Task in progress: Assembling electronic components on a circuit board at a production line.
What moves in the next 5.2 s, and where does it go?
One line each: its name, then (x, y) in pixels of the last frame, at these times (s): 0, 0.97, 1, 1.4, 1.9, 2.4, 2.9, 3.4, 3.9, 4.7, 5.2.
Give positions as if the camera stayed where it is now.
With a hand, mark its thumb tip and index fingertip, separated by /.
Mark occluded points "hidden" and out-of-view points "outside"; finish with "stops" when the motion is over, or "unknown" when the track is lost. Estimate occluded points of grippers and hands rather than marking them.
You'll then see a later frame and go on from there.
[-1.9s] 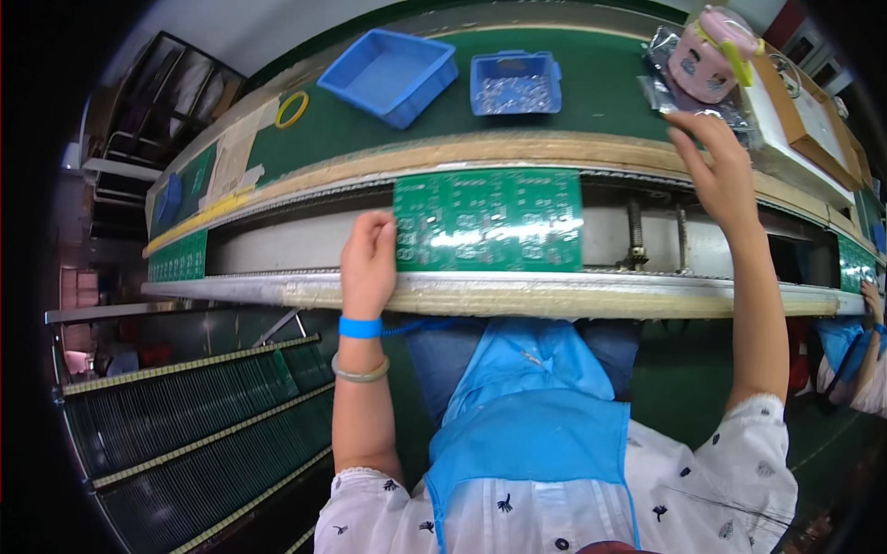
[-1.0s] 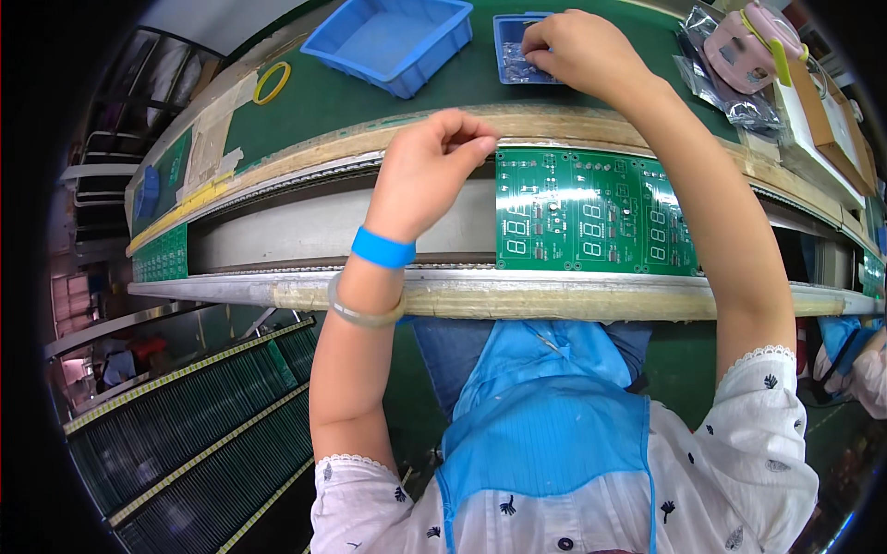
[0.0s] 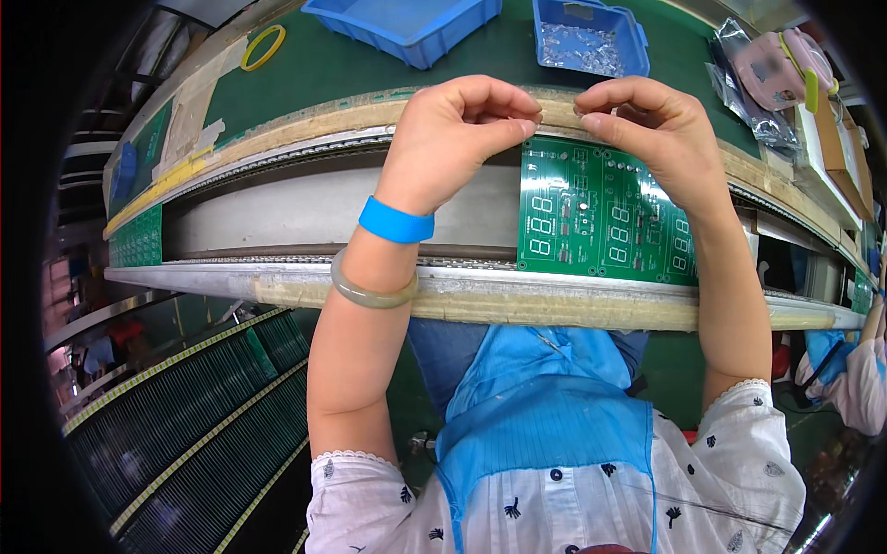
tiny clear LED: (578, 114) (556, 149) (555, 149) (554, 150) (552, 150) (552, 149) (550, 152) hidden hidden hidden hidden
tiny clear LED: hidden hidden hidden hidden hidden hidden hidden hidden hidden (547, 103) (539, 149)
left hand: (526, 128)/(529, 109) (522, 124)/(526, 101) (523, 124)/(527, 102) (529, 132)/(533, 111) (532, 146)/(541, 130) (533, 149)/(539, 137) (530, 153)/(537, 135) (510, 111)/(504, 102) (502, 100)/(495, 95) (503, 97)/(498, 93) (503, 92)/(502, 85)
right hand: (589, 118)/(576, 104) (575, 142)/(547, 105) (574, 142)/(546, 103) (572, 139)/(542, 94) (574, 143)/(540, 86) (568, 144)/(538, 81) (571, 138)/(544, 92) (567, 51)/(570, 45) (569, 32)/(568, 31) (559, 111)/(546, 95) (556, 149)/(523, 121)

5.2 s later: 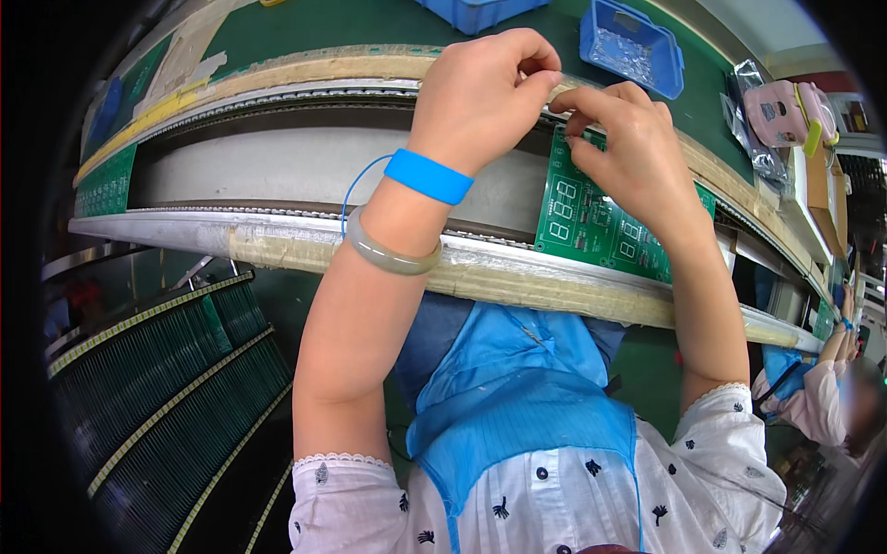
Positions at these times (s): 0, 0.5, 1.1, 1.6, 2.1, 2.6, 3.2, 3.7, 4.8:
green three-section circuit board: (638, 212) (638, 212) (638, 212) (633, 211) (653, 212) (728, 258) (779, 288) (793, 299) (816, 313)
right hand: (583, 141)/(557, 108) (584, 133)/(562, 97) (586, 133)/(568, 100) (578, 138)/(559, 109) (523, 268)/(541, 234) (585, 265)/(610, 255) (706, 264)/(705, 256) (744, 274)/(740, 264) (786, 296)/(785, 290)

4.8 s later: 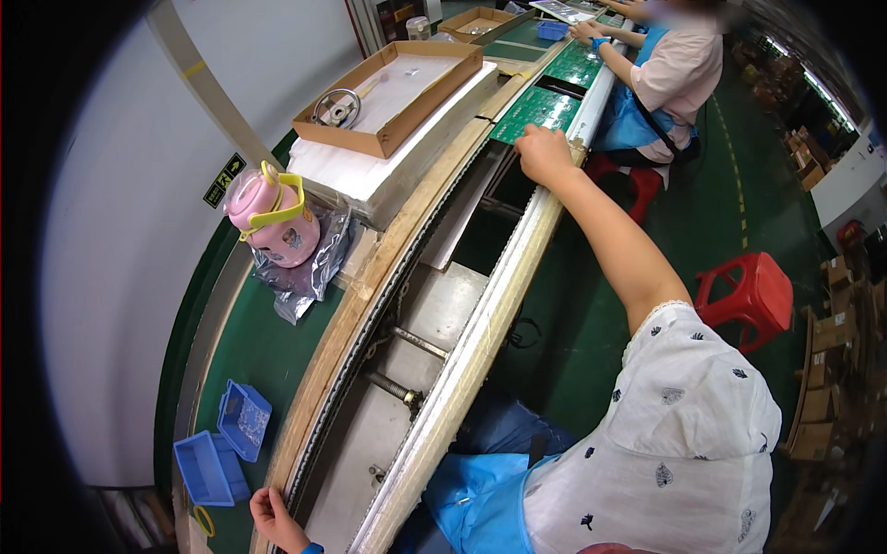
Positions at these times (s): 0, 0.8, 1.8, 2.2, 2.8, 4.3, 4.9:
green three-section circuit board: (538, 116) (505, 94) hidden hidden hidden hidden hidden
left hand: (268, 489)/(268, 488) (273, 493)/(271, 492) outside outside outside unknown
right hand: (527, 154)/(521, 154) (434, 272)/(417, 267) outside/(339, 553) (408, 550)/(362, 531) (399, 517)/(378, 505) outside outside

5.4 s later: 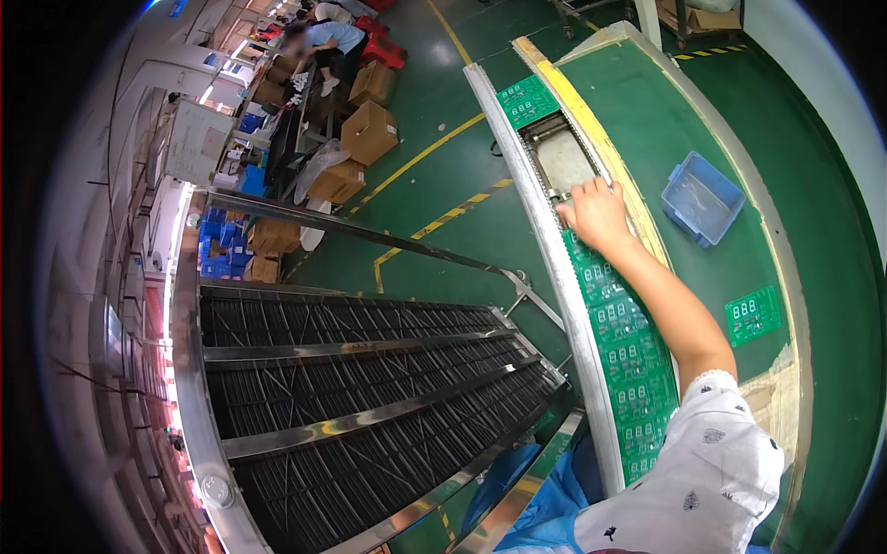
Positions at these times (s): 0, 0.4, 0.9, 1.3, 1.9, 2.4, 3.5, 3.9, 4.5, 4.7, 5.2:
green three-section circuit board: hidden hidden hidden hidden (672, 553) outside (659, 552) outside outside stops
green circuit board panel: (643, 436) hidden hidden hidden (675, 486) (661, 520) (659, 491) (659, 549) outside stops
green circuit board panel: (631, 357) (615, 347) (615, 347) (642, 389) (669, 433) (660, 468) (647, 419) (658, 483) (658, 549) stops
green circuit board panel: (601, 274) (590, 262) (590, 262) (606, 277) (659, 397) (659, 482) (636, 368) (653, 437) (655, 508) stops
short green circuit board panel: (527, 101) (520, 100) (545, 137) (577, 199) (614, 272) (614, 272) (622, 313) (643, 388) (662, 482) (654, 482) (654, 482)
left hand: outside outside outside outside outside (596, 496)/(617, 474) (638, 357)/(616, 323) (654, 442)/(641, 400) (683, 497)/(675, 477) (728, 356)/(724, 323) (726, 321)/(726, 271)
right hand: (558, 213)/(579, 200) (519, 141)/(527, 113) (541, 181)/(557, 146) (574, 249)/(598, 213) (600, 344)/(632, 316) (604, 466)/(630, 450) outside outside outside outside outside

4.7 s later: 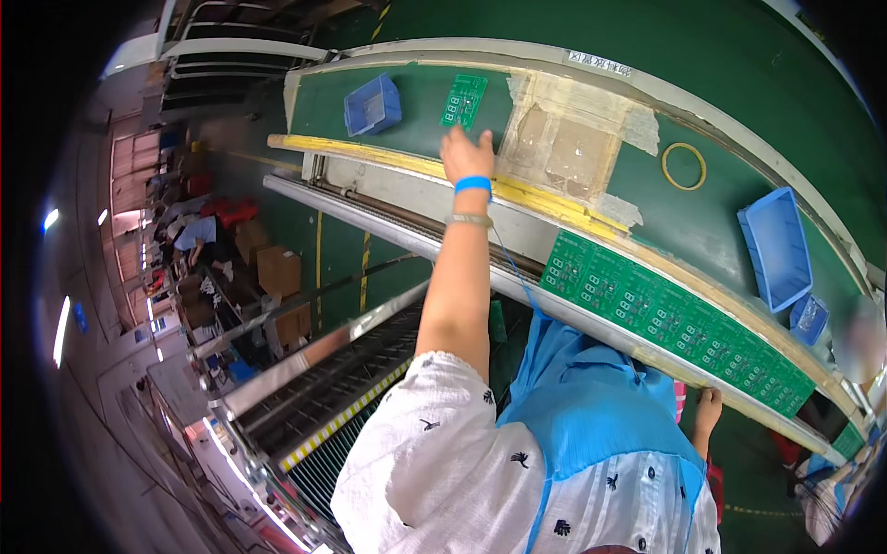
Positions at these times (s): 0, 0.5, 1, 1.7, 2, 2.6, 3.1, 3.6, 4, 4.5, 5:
small single green circuit board: (463, 101) (467, 99) (484, 156) (521, 238) (494, 242) (516, 248) (527, 244) stops
stool with pink checked cushion: (678, 399) (668, 399) (674, 383) (676, 380) (667, 398) stops
left hand: (490, 137)/(460, 129) (483, 123)/(443, 104) (499, 184)/(467, 165) (531, 265)/(502, 247) (514, 270)/(491, 258) (528, 273)/(497, 246) (537, 267)/(505, 240) (538, 268)/(504, 240) (538, 269)/(506, 240) (578, 346)/(571, 342) (615, 376)/(608, 373)
right hand: (705, 389)/(701, 391) (662, 395)/(662, 391) (659, 385)/(660, 380) (654, 386)/(657, 380) (598, 353)/(601, 341) (523, 347)/(527, 339) (541, 342)/(544, 337) (543, 342)/(546, 337) (543, 341)/(546, 337) (612, 345)/(612, 341) (795, 407)/(793, 406)

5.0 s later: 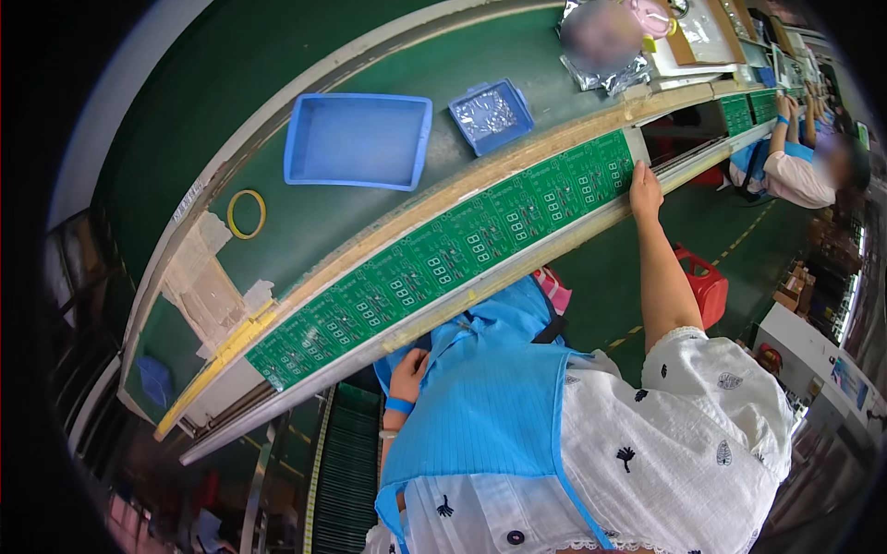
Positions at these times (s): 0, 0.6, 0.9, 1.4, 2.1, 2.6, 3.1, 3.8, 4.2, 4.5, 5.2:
left hand: (430, 356)/(428, 357) (468, 318)/(456, 311) (488, 279)/(474, 272) (524, 241)/(512, 232) (491, 208)/(476, 199) (547, 243)/(532, 234) (604, 244)/(584, 226) (519, 168)/(509, 153) (495, 107)/(493, 96) (493, 94)/(489, 89) (505, 90)/(502, 85)
right hand: (638, 165)/(639, 163) (654, 162)/(658, 156) (659, 170)/(655, 160) (660, 166)/(646, 154) (647, 158)/(642, 138) (667, 228)/(658, 217) (642, 246)/(634, 250) (661, 167)/(654, 160) (521, 97)/(512, 89) (515, 84)/(514, 80) (602, 103)/(587, 95)

